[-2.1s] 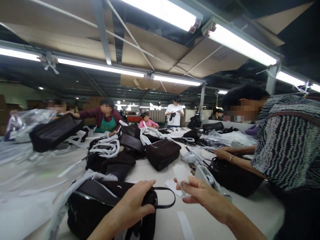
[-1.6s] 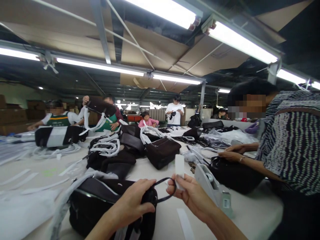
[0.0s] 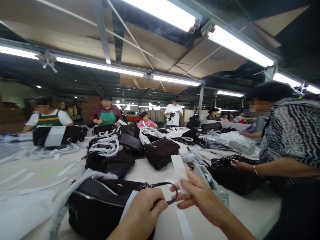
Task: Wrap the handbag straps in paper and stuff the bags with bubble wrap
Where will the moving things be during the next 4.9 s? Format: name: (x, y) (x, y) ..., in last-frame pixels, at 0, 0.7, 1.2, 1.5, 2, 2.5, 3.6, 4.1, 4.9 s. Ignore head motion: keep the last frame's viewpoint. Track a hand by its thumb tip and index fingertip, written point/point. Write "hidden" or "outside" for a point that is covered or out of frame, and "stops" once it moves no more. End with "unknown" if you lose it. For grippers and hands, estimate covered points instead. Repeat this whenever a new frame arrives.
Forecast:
black handbag with wrapped handles: (105, 209) (106, 210) (109, 208) (111, 206) (111, 202) (111, 202) (113, 191) stops
white paper strip: (180, 173) (165, 170) (172, 163) (178, 162) (175, 165) (181, 166) (191, 171) (195, 171) (197, 177)
left hand: (162, 203)/(161, 213) (163, 209)/(164, 218) (159, 201)/(163, 207) (160, 195)/(164, 203) (161, 199)/(169, 194) (170, 194)/(174, 206) (175, 194)/(176, 206) (174, 192)/(176, 206) (174, 192)/(175, 204)
right hand: (178, 178)/(175, 171) (168, 189)/(172, 197) (172, 169)/(174, 185) (172, 203)/(166, 175) (169, 187)/(168, 189) (181, 184)/(172, 184) (188, 173)/(184, 172) (185, 171)/(184, 174) (188, 174)/(186, 175)

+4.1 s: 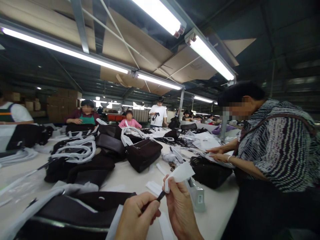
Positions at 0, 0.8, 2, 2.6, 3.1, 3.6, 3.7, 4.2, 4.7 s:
black handbag with wrapped handles: (80, 216) (80, 218) (77, 222) (75, 220) (75, 221) (72, 224) (74, 224) (73, 222) (73, 225)
white paper strip: (179, 175) (181, 181) (181, 182) (173, 197) (168, 215) (165, 206) (166, 206) (171, 215) (166, 200)
left hand: (158, 202)/(159, 217) (158, 201)/(158, 216) (158, 203)/(159, 218) (158, 205)/(158, 219) (159, 212)/(163, 222) (158, 206)/(160, 217) (158, 206)/(160, 218) (159, 206)/(160, 218) (159, 209)/(157, 218)
right hand: (170, 176)/(168, 179) (173, 179)/(170, 180) (170, 183)/(171, 193) (180, 194)/(178, 196) (172, 221)/(173, 221) (162, 209)/(162, 217) (163, 208)/(163, 218) (165, 211)/(173, 217) (173, 192)/(169, 196)

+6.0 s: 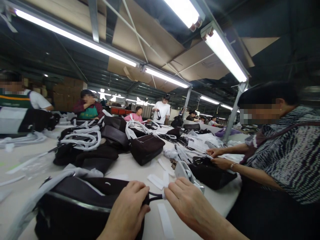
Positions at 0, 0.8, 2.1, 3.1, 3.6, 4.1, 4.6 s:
black handbag with wrapped handles: (82, 209) (80, 214) outside (64, 234) (75, 238) (78, 235) outside
white paper strip: (165, 194) (166, 212) hidden hidden outside outside outside
left hand: (142, 207)/(150, 191) (148, 204)/(151, 199) unknown
right hand: (170, 193)/(169, 201) (148, 212)/(146, 167) unknown

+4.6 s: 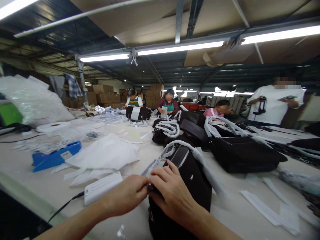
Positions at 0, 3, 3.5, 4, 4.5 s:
black handbag with wrapped handles: (182, 190) (200, 191) (202, 187) (203, 192) (201, 190)
white paper strip: (149, 186) (174, 165) (187, 187) (187, 189) (185, 187)
piece of clear tape: hidden outside (188, 187) (188, 189) hidden
left hand: (148, 190)/(147, 197) (175, 172)/(171, 181) (185, 186)/(186, 200) (182, 188)/(189, 198) (185, 191)/(191, 201)
right hand: (149, 189)/(150, 187) outside (188, 187)/(192, 199) (190, 186)/(190, 194) (186, 184)/(189, 192)

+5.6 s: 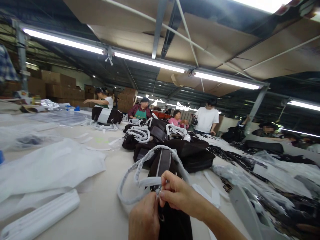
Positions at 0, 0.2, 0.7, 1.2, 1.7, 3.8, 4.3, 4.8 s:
black handbag with wrapped handles: (169, 193) (169, 194) (170, 193) (173, 194) (173, 193) (177, 193) (169, 189) (162, 179)
white paper strip: (158, 192) (158, 193) (158, 193) (161, 192) (161, 193) (158, 189) (147, 192) (133, 188)
piece of clear tape: (158, 193) (159, 193) (166, 196) (168, 201) (172, 205) hidden hidden hidden
left hand: (155, 198)/(159, 207) (156, 198)/(160, 206) (158, 199)/(156, 184) (164, 202)/(167, 196) (165, 203)/(167, 198) (157, 193)/(155, 188) (142, 192)/(145, 190) (126, 189)/(131, 189)
right hand: (157, 194)/(162, 187) (160, 191)/(163, 185) (174, 201)/(172, 189) (175, 206)/(175, 196) (179, 215)/(183, 205) outside (155, 210)/(146, 188) (136, 193)/(130, 190)

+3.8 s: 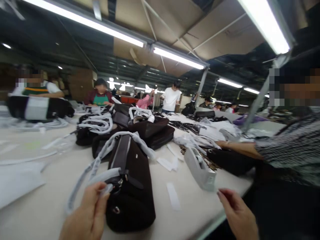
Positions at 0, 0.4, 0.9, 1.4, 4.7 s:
black handbag with wrapped handles: (130, 183) (116, 185) (111, 175) (108, 177) hidden
white paper strip: (105, 189) (87, 201) (67, 204) (58, 204) hidden
left hand: (103, 196)/(103, 189) (78, 206)/(86, 200) (54, 211)/(64, 207) (60, 210)/(49, 221) unknown
right hand: (217, 195)/(218, 193) (92, 224)/(76, 203) (73, 208)/(62, 209) (78, 202)/(62, 196) (188, 188)/(193, 196)

